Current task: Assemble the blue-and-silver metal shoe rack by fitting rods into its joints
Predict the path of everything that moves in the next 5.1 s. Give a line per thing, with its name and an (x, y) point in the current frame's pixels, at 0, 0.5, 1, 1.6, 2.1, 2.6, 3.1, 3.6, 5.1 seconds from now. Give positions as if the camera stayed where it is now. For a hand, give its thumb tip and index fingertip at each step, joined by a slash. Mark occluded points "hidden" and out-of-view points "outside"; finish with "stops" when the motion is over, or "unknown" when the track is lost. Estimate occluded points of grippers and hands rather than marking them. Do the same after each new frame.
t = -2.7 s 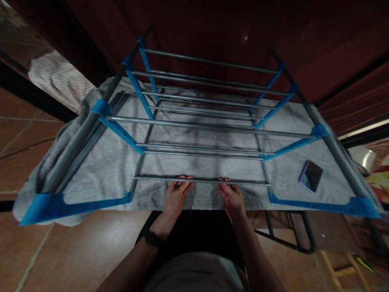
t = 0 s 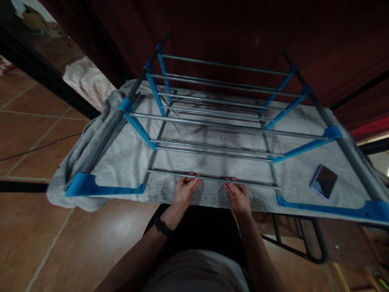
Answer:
silver metal rod: (209, 178) (210, 178) (210, 179) (209, 177) (189, 167) (215, 14) (219, 184) (219, 183) (211, 181)
left hand: (199, 178)/(193, 176) (199, 178)/(193, 176) (188, 170)/(191, 176) (181, 171)/(189, 174) (207, 172)/(208, 167) (192, 178)/(194, 158) (208, 185)/(218, 182) (207, 186)/(214, 182) (194, 186)/(197, 182)
right hand: (231, 183)/(234, 183) (232, 181)/(235, 185) (234, 181)/(236, 185) (235, 180)/(235, 182) (234, 177)/(235, 176) (215, 195)/(205, 198) (248, 188)/(248, 187) (261, 182)/(261, 187) (262, 180)/(262, 181)

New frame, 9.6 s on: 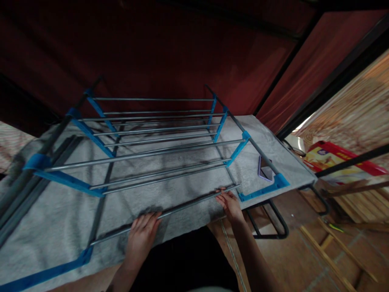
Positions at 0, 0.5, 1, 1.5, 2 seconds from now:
left hand: (160, 220)/(161, 213) (164, 224)/(160, 218) (145, 217)/(142, 221) stops

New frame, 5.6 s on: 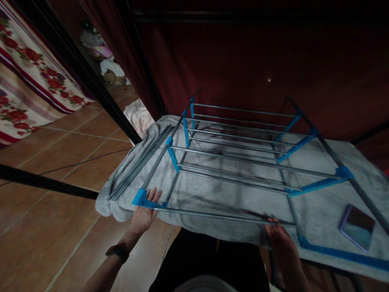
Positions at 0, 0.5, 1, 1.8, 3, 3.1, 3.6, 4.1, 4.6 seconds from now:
silver metal rod: (213, 215) (217, 217) (219, 216) (229, 217) (232, 202) (232, 202) (228, 199) (230, 201) (237, 204)
left hand: (157, 205)/(160, 193) (153, 209)/(155, 195) (172, 231)/(176, 219) (194, 214)/(199, 210) (196, 193)/(195, 193) (195, 194)/(195, 193) (192, 191)/(191, 191) (185, 189)/(185, 188) (194, 192)/(192, 192)

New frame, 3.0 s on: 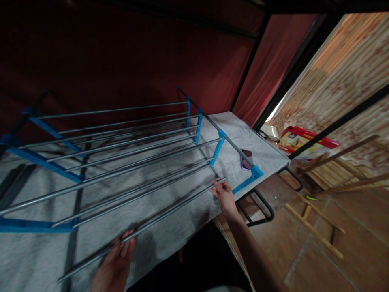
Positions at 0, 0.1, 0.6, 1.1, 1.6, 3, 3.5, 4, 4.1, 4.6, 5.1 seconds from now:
silver metal rod: (167, 212) (167, 212) (160, 214) (164, 213) (172, 210) (148, 213) (74, 203) (180, 211) (183, 212) (172, 215) (167, 216)
left hand: (121, 238)/(120, 238) (121, 238)/(120, 239) (111, 241)/(109, 242) (95, 249)/(90, 251) (112, 242)/(107, 246) (166, 208)/(163, 206) (166, 210)/(155, 185) (171, 220)/(179, 208) (168, 222)/(176, 212) (163, 223)/(165, 216) (162, 223)/(165, 216)
right hand: (215, 182)/(218, 183) (214, 183)/(218, 182) (218, 178)/(219, 181) (217, 182)/(221, 186) (201, 197)/(204, 195) (194, 196)/(197, 195) (184, 225)/(179, 218) (210, 203)/(209, 192) (213, 198)/(211, 188) (212, 184)/(211, 181) (211, 180)/(211, 181)

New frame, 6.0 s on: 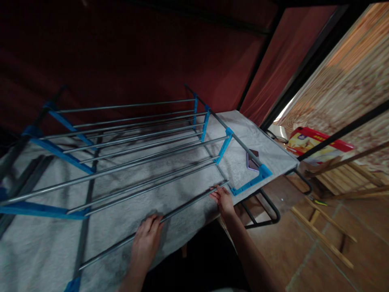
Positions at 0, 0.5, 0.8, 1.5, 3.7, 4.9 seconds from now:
left hand: (161, 225)/(163, 219) (159, 227)/(163, 219) (158, 228)/(165, 218) (137, 236)/(141, 237) (121, 233)/(124, 237) (162, 214)/(156, 222)

